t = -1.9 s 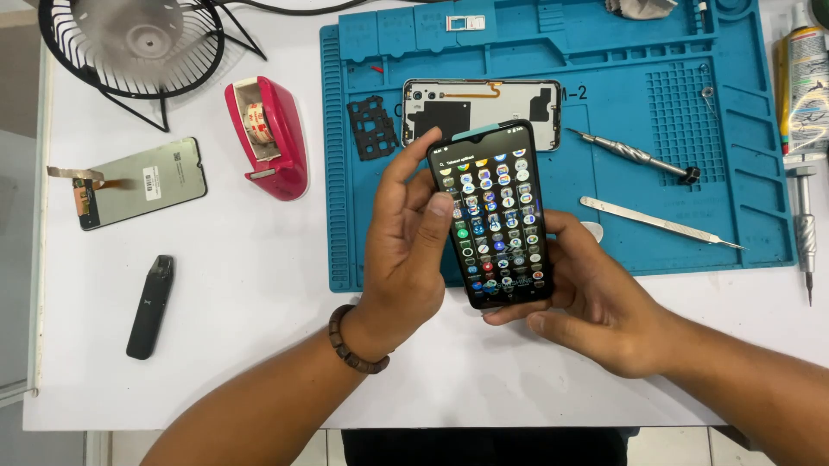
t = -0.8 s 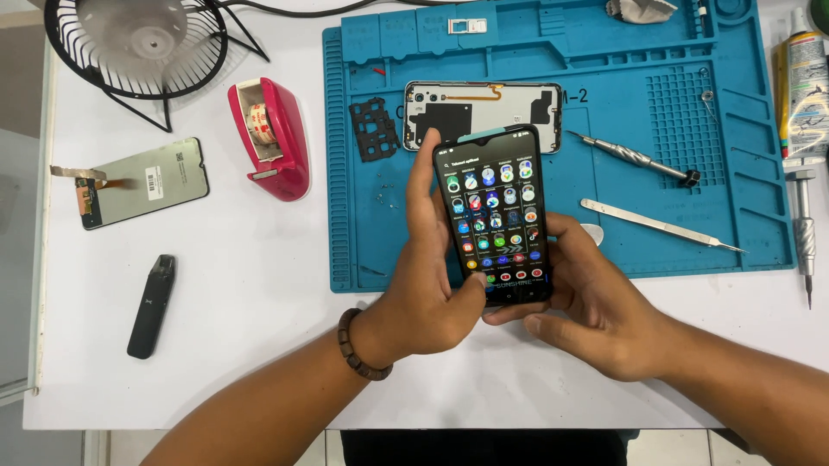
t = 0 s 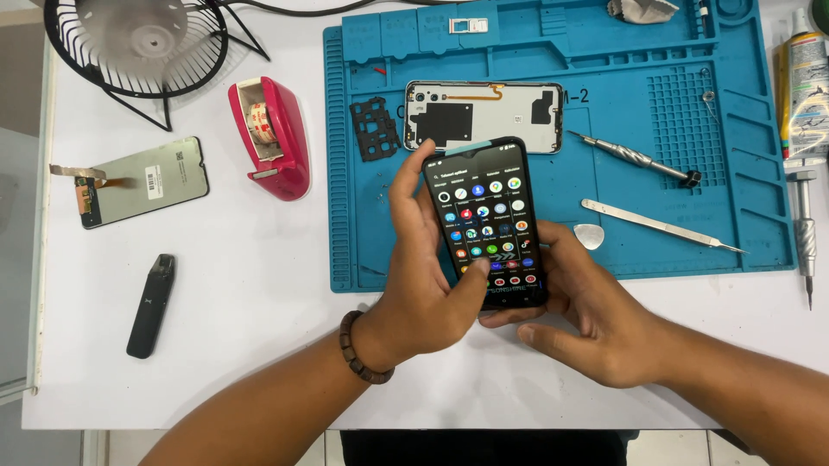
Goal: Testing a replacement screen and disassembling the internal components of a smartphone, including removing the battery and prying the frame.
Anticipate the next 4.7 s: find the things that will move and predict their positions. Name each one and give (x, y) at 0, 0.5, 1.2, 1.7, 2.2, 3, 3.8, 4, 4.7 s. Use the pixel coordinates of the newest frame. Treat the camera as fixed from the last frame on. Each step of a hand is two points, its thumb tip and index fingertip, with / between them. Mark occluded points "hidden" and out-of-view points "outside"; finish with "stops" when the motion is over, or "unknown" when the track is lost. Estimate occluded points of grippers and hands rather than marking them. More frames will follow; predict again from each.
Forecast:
smartphone body with exposed circuit board: (487, 225) (479, 231) (482, 227) (478, 230) (515, 193) (517, 187) (505, 205) (494, 214) (489, 229)
replacement phone screen with blue backing: (487, 225) (479, 231) (482, 227) (478, 230) (515, 193) (517, 187) (499, 208) hidden hidden
left hand: (478, 255)/(430, 148) (480, 225)/(430, 159) (515, 267)/(424, 137) (511, 252)/(426, 151) (503, 285)/(464, 153) (493, 252)/(459, 151) (506, 254)/(431, 141) (507, 259)/(430, 132) (489, 269)/(453, 156)
right hand: (521, 327)/(502, 236) (513, 333)/(497, 237) (518, 334)/(499, 229) (513, 334)/(493, 234) (541, 301)/(530, 201) (594, 231)/(518, 187) (572, 263)/(525, 201) (550, 283)/(515, 212) (520, 294)/(494, 238)

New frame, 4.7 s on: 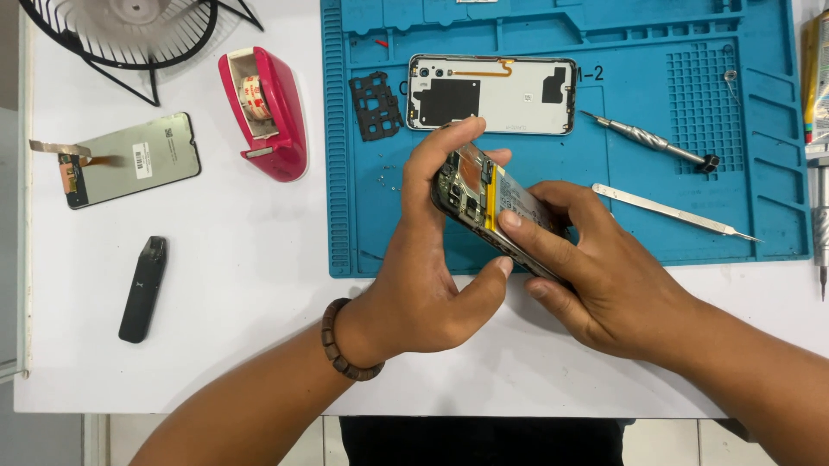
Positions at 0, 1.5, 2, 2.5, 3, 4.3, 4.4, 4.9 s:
smartphone body with exposed circuit board: (503, 214) (489, 218) (486, 219) (492, 217) (525, 186) (494, 197) (493, 199) (491, 190)
replacement phone screen with blue backing: hidden hidden hidden hidden (525, 186) (494, 197) (493, 199) (491, 190)
left hand: (503, 256)/(469, 133) (484, 262)/(468, 149) (483, 265)/(463, 152) (484, 266)/(471, 153) (491, 245)/(422, 120) (426, 220)/(497, 162) (428, 220)/(491, 161) (422, 213)/(489, 156)
right hand: (532, 283)/(508, 223) (519, 290)/(497, 235) (518, 292)/(497, 236) (523, 289)/(500, 232) (598, 231)/(543, 163) (508, 294)/(489, 214) (528, 264)/(515, 184) (512, 312)/(492, 231)

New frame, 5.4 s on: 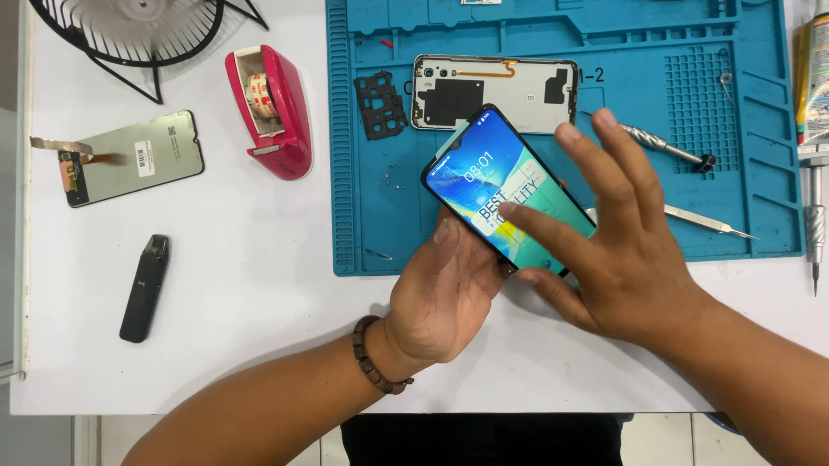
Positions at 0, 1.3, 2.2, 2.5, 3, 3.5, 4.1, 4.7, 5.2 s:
smartphone body with exposed circuit board: (510, 194) (489, 179) (476, 166) (480, 168) (515, 206) (537, 228) (498, 184) (504, 188) (508, 200)
replacement phone screen with blue backing: (510, 194) (489, 179) (476, 166) (480, 168) (515, 206) (537, 228) (498, 184) (504, 188) hidden
left hand: (451, 220)/(510, 162) (421, 194)/(481, 145) (398, 180)/(462, 127) (402, 184)/(466, 134) (462, 232)/(507, 175) (486, 249)/(532, 190) (415, 197)/(482, 149) (450, 206)/(464, 143) (527, 250)/(524, 157)
right hand: (520, 278)/(508, 209) (515, 298)/(509, 234) (523, 282)/(531, 227) (521, 279)/(532, 222) (535, 250)/(540, 192) (557, 268)/(527, 190) (634, 200)/(618, 120) (592, 221)/(508, 181) (562, 312)/(547, 199)

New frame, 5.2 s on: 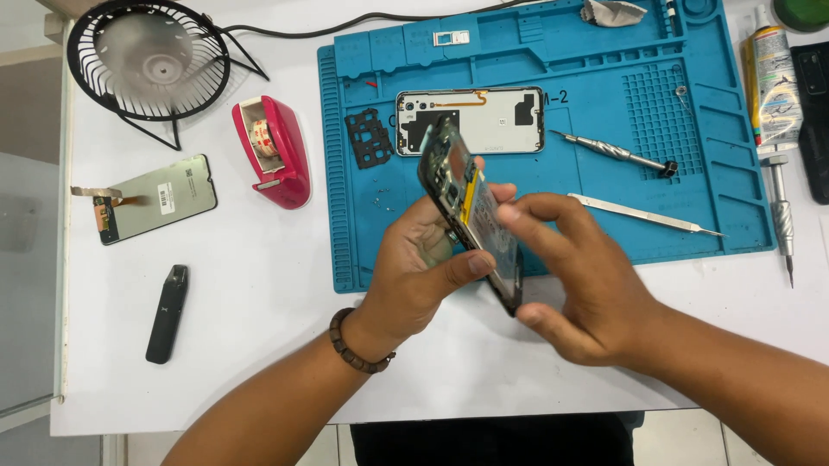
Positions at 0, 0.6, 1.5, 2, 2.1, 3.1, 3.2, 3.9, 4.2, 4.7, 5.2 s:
smartphone body with exposed circuit board: (473, 215) (517, 270) (515, 261) (530, 264) (531, 264) (529, 261) (529, 262) (529, 262) (523, 268) (524, 277) (532, 287)
white phone battery with yellow edge: (490, 233) (525, 294) (523, 284) hidden hidden hidden hidden hidden hidden (534, 298) (538, 304)
left hand: (489, 257)/(487, 176) (505, 298)/(546, 246) (526, 293)/(532, 219) (540, 316)/(527, 226) (539, 321)/(526, 224) (540, 327)/(527, 216) (539, 327)/(527, 218) (538, 334)/(524, 215) (525, 320)/(540, 228) (518, 323)/(539, 263) (529, 334)/(553, 256)
right hand: (526, 311)/(505, 211) (554, 244)/(611, 206) (545, 260)/(578, 239) (552, 315)/(551, 298) (556, 313)/(552, 299) (546, 332)/(550, 309) (546, 339)/(549, 310) (547, 319)/(549, 310) (558, 285)/(595, 277) (552, 254)/(595, 240) (599, 243)/(580, 252)

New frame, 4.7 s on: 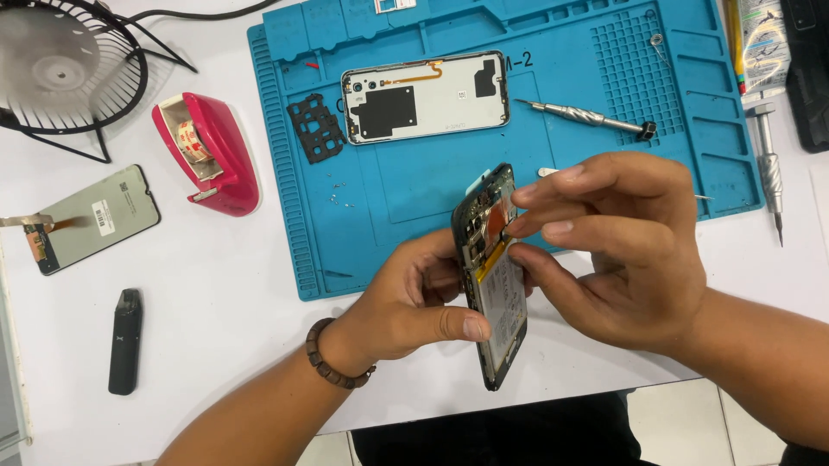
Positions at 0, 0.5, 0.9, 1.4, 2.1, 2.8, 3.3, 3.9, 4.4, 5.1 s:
smartphone body with exposed circuit board: (492, 274) (501, 286) (501, 285) (505, 291) (505, 288) (509, 297) (443, 239) (423, 248) (450, 243) (461, 247)
white phone battery with yellow edge: (503, 300) (507, 306) (508, 307) (509, 316) (509, 311) (526, 289) (541, 270) (590, 14) (589, 6) (589, 6)
left hand: (487, 329)/(509, 256) (500, 341)/(523, 247) (494, 332)/(515, 231) (494, 335)/(520, 239) (508, 330)/(517, 248) (511, 326)/(530, 258) (438, 258)/(467, 182) (382, 267)/(472, 193) (430, 273)/(481, 188) (467, 282)/(473, 174)
right hand: (520, 247)/(562, 233) (571, 229)/(548, 245) (574, 346)/(573, 339) (593, 449)/(567, 362) (564, 441)/(572, 356) (517, 343)/(525, 344) (578, 245)/(568, 257) outside/(631, 2) (558, 99)/(592, 23) (477, 245)/(490, 236)

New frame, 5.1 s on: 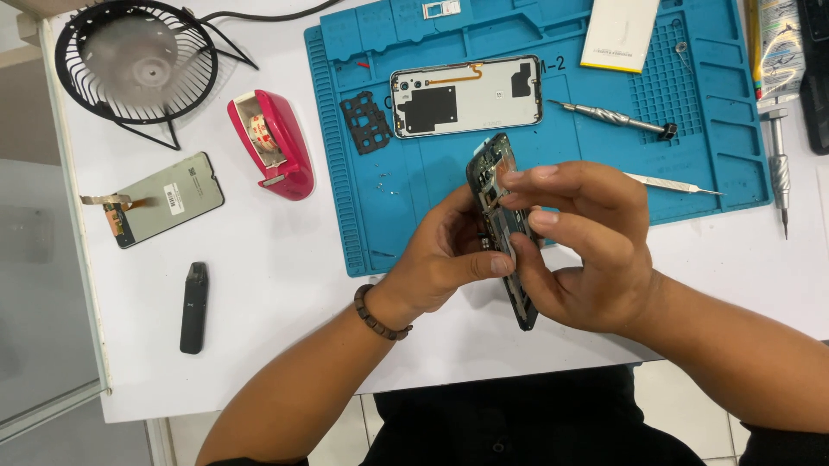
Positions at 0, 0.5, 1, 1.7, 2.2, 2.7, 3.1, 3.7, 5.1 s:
smartphone body with exposed circuit board: (504, 230) (515, 239) (504, 224) (453, 178) (446, 170) (463, 146) (527, 95) (556, 95) (506, 245)
replacement phone screen with blue backing: hidden hidden hidden hidden hidden (438, 168) (466, 187) (424, 191) (505, 275)
left hand: (510, 260)/(514, 168) (522, 271)/(528, 191) (509, 254)/(512, 184) (449, 202)/(461, 128) (460, 203)/(437, 122) (460, 206)/(445, 143) (462, 213)/(474, 149) (368, 210)/(442, 140) (498, 283)/(527, 180)
right hand: (523, 228)/(542, 220) (575, 213)/(549, 211) (514, 206)/(524, 208) (565, 232)/(577, 231) (491, 262)/(493, 220) (511, 244)/(510, 209) (567, 218)/(583, 161) (602, 189)/(587, 136) (566, 208)/(572, 187)

